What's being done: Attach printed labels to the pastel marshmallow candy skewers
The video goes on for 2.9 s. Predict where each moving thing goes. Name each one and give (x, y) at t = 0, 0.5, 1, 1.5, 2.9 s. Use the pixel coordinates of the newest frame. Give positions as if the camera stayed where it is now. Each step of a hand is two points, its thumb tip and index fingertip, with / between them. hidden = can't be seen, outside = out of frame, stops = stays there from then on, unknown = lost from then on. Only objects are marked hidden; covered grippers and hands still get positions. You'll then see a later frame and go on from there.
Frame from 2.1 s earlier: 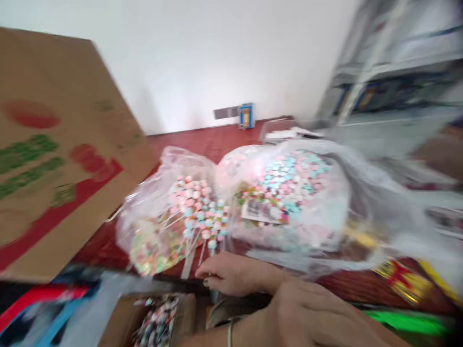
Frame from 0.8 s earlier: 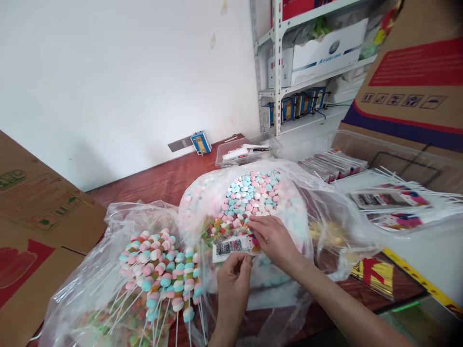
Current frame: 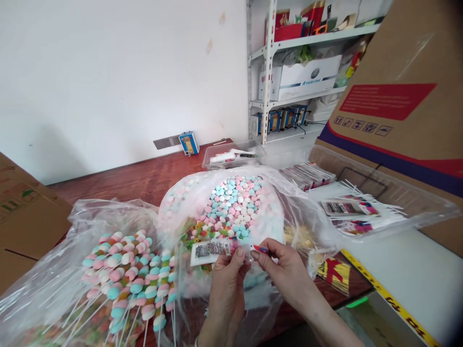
printed candy wrapper sleeve: (240, 250) (240, 255) (243, 257) (233, 262) (118, 295)
left hand: (243, 248)/(239, 245) (234, 245)/(230, 241) (236, 250)/(232, 245) (223, 249)/(230, 254) (57, 310)/(79, 307)
right hand: (253, 249)/(260, 263) (256, 264)/(261, 255) (260, 270)/(257, 271) (255, 289)/(249, 280) unknown

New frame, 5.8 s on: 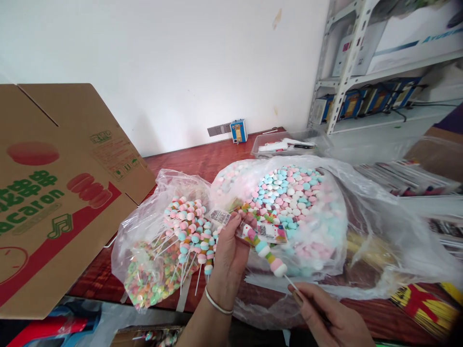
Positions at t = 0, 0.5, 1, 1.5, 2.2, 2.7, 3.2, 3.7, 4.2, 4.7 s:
printed candy wrapper sleeve: (233, 224) (241, 223) (242, 221) (244, 223) (248, 222) (244, 224) (251, 222) (250, 221) (258, 223) (254, 220)
pastel marshmallow skewer: hidden (262, 249) (259, 246) (262, 242) (263, 244) (264, 245) (267, 243) (267, 245) (273, 243) (271, 241)
left hand: (242, 215)/(238, 214) (245, 214)/(251, 214) (248, 215)/(255, 218) (248, 216)/(250, 213) (257, 215)/(259, 223) (247, 213)/(250, 218) (257, 219)/(262, 225) (256, 217)/(260, 220) (264, 223)/(275, 234) (257, 213)/(258, 209)

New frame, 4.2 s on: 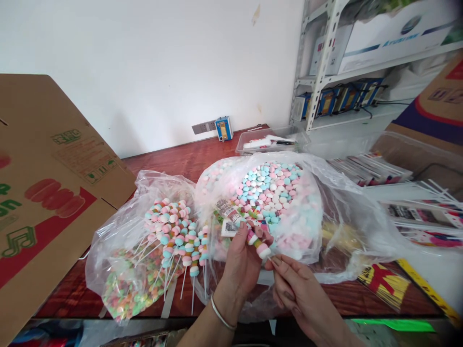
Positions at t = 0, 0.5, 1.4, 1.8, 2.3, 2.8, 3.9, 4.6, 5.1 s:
printed candy wrapper sleeve: (239, 221) (235, 218) (245, 216) (247, 216) (231, 221) (240, 221) (244, 219) (236, 220) (221, 226)
pastel marshmallow skewer: (254, 239) (253, 237) (256, 232) (254, 229) (240, 231) (246, 229) (250, 228) (244, 230) (230, 235)
left hand: (244, 220)/(255, 230) (238, 211)/(239, 206) (248, 219)/(255, 221) (256, 226)/(265, 232) (232, 206)/(234, 204) (241, 214)/(250, 214) (247, 217)/(247, 213) (237, 215)/(238, 212) (220, 216)/(225, 218)
right hand: (272, 255)/(265, 268) (270, 262)/(268, 265) (274, 255)/(270, 267) (275, 259)/(270, 261) (272, 266)/(267, 256) (269, 261)/(265, 267) (275, 262)/(266, 259) (271, 257)/(262, 268) (259, 271)/(250, 264)

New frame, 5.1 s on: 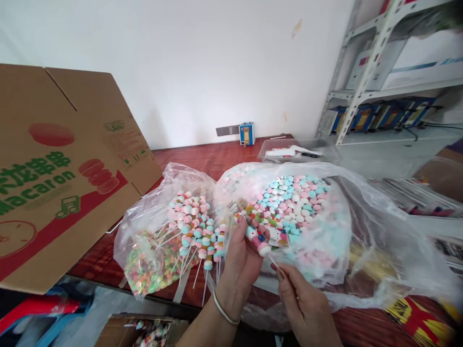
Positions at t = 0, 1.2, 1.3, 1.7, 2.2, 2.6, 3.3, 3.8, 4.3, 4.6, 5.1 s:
printed candy wrapper sleeve: (245, 225) (237, 230) (238, 228) (252, 226) (272, 226) (291, 224) (294, 235) (286, 227) (280, 229) (278, 229) (279, 223)
pastel marshmallow skewer: (253, 235) (240, 234) (240, 231) (253, 228) (272, 228) (291, 226) (293, 236) (288, 229) (282, 232) (280, 232) (281, 226)
left hand: (246, 215)/(250, 218) (237, 217)/(241, 219) (239, 217)/(242, 220) (262, 226)/(266, 229) (284, 243)/(290, 251) (296, 246)/(295, 240) (301, 256)/(297, 263) (304, 258)/(299, 266) (295, 256)/(293, 245) (296, 259)/(297, 253) (290, 249)/(286, 246)
right hand: (281, 276)/(270, 267) (260, 263)/(256, 274) (260, 265)/(256, 271) (268, 264)/(262, 259) (287, 268)/(274, 260) (301, 263)/(290, 273) (303, 271)/(294, 285) (310, 255)/(303, 260) (301, 254)/(295, 266) (298, 256)/(290, 260) (330, 272)/(319, 272)

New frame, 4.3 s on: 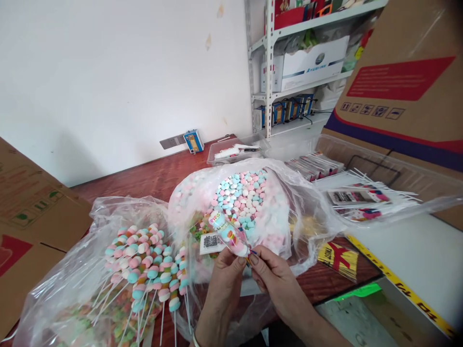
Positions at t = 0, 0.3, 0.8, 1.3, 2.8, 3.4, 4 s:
printed candy wrapper sleeve: (229, 234) (227, 235) (224, 231) (199, 224) (261, 231) (253, 225) (258, 255)
pastel marshmallow skewer: (231, 237) (229, 238) (227, 233) (202, 228) (260, 233) (253, 228) (258, 254)
gold twist tie: hidden hidden hidden hidden (257, 255) (253, 253) (271, 240)
left hand: (245, 257)/(244, 245) (246, 259)/(248, 251) (241, 251)/(239, 249) (227, 246)/(224, 245) (254, 251)/(255, 254) (252, 252)/(252, 252) (285, 319)/(293, 324)
right hand: (249, 253)/(250, 266) (246, 257)/(244, 261) (271, 261)/(264, 264) (341, 283)/(344, 289) (260, 255)/(260, 258) (259, 255)/(256, 260) (278, 253)/(271, 249)

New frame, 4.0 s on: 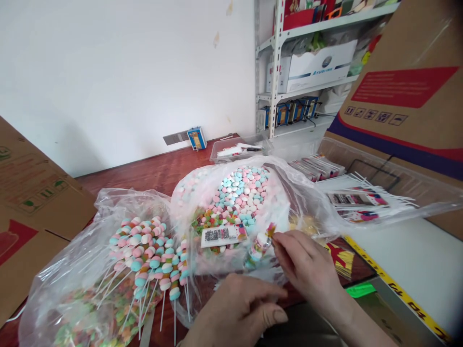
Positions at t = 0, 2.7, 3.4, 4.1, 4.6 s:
right hand: (279, 247)/(272, 243) (306, 252)/(298, 250) (239, 226)/(237, 221) (240, 216)/(235, 218) (240, 230)/(251, 247)

